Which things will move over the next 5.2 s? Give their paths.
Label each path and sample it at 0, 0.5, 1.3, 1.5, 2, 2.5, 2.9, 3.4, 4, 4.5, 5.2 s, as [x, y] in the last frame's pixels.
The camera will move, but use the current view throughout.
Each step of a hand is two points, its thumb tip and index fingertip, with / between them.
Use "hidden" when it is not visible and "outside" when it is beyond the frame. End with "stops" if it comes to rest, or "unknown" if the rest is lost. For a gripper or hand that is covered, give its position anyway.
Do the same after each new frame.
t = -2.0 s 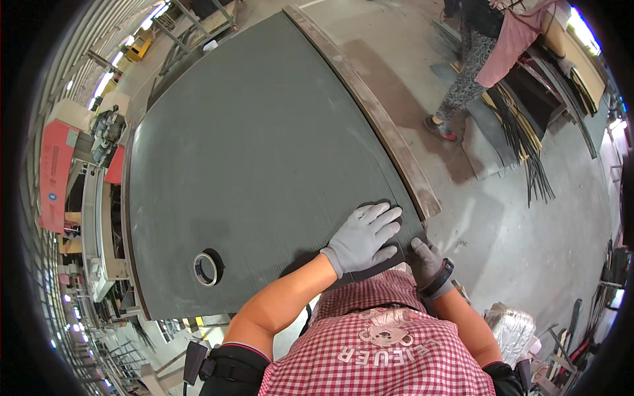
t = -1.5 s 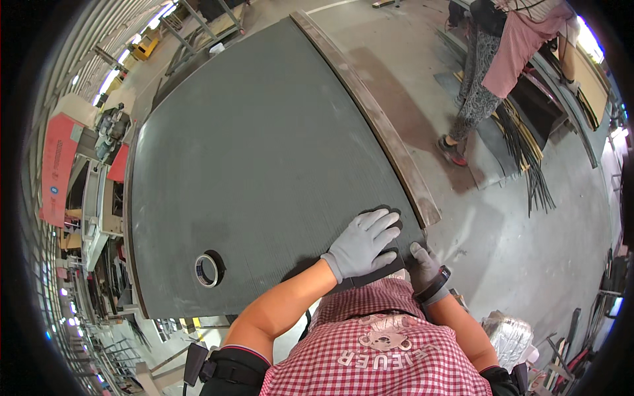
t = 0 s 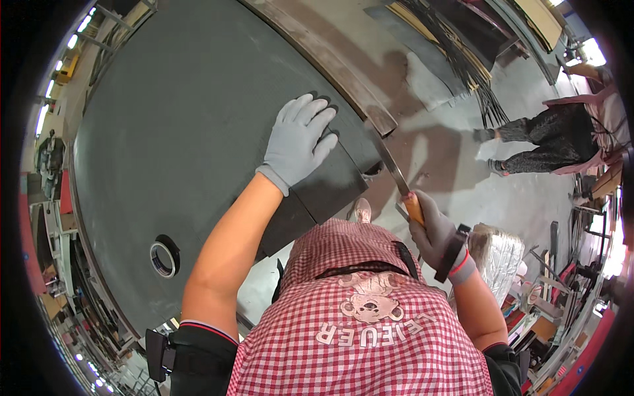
long knife with wooden handle: [401, 184] [384, 163] [388, 166] [387, 165] [379, 170] [374, 173] hidden hidden hidden [386, 175] [386, 175]
bunch of long black strips: hidden [332, 95] [332, 95] [332, 95] [332, 95] [332, 95] [332, 95] [332, 95] [332, 95] [306, 78] [359, 141]
left hand: [330, 136]/[331, 113] [333, 145]/[329, 120] [348, 111]/[325, 77] unknown
right hand: [417, 224]/[415, 194] [397, 190]/[395, 169] [392, 183]/[407, 192] [398, 179]/[406, 197] [386, 177]/[392, 209] [383, 199]/[392, 193] [370, 175]/[370, 182] [387, 259]/[390, 244] [373, 138]/[372, 136] [342, 128]/[350, 120] [417, 239]/[407, 224]

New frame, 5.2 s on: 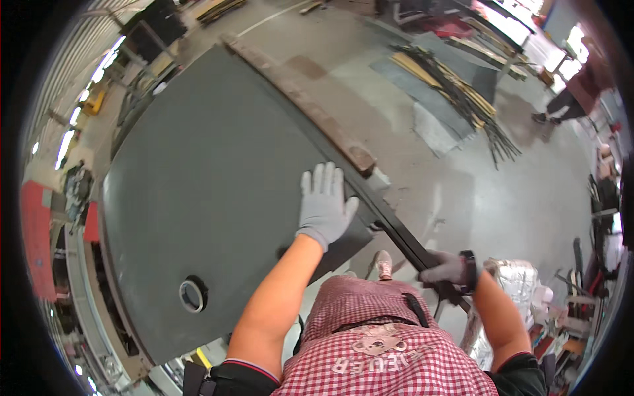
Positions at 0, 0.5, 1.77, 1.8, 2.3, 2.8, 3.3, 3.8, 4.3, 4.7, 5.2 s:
stack of large dark gray sheets: [213, 188] [213, 188] [213, 188] [213, 188] [191, 197] [205, 194] [208, 193] [196, 195] stops
bunch of long black strips: [365, 198] [552, 290] [424, 108] stops
bunch of long black strips: hidden hidden hidden hidden hidden hidden [290, 129] [283, 129] [304, 143] [309, 146] [360, 215]
left hand: [355, 202]/[339, 171] [349, 206]/[339, 173] [352, 209]/[340, 178] [355, 207]/[343, 175] [362, 205]/[341, 176] [346, 197]/[334, 171] [349, 194]/[337, 170] [349, 203]/[330, 176] [354, 197]/[335, 169] [356, 198]/[335, 171] [386, 277]/[390, 276]
right hand: [424, 278]/[416, 267] [562, 335]/[568, 329] [333, 143]/[328, 122] [337, 138]/[329, 118] [343, 154]/[345, 119] [363, 180]/[360, 175] [357, 200]/[360, 191] [351, 222]/[356, 232] [359, 220]/[358, 224] [371, 230]/[372, 232] [453, 312]/[449, 310]

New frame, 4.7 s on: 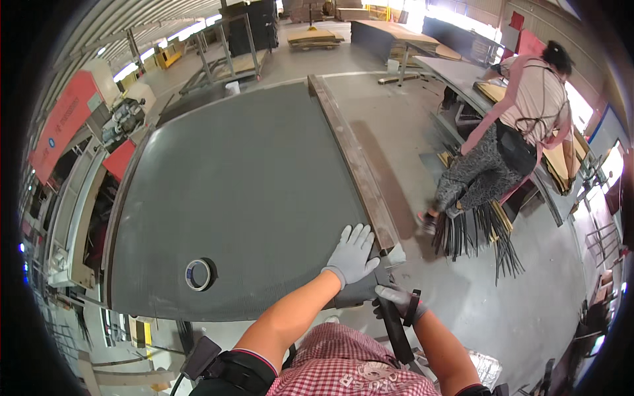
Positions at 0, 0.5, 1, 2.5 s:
bunch of long black strips: [359, 206] [375, 275] [395, 332] outside
left hand: [378, 260]/[370, 233] [373, 332]/[376, 334] [393, 295]/[396, 292] [451, 363]/[452, 373]
right hand: [378, 289]/[377, 293] [419, 377]/[415, 377] outside unknown

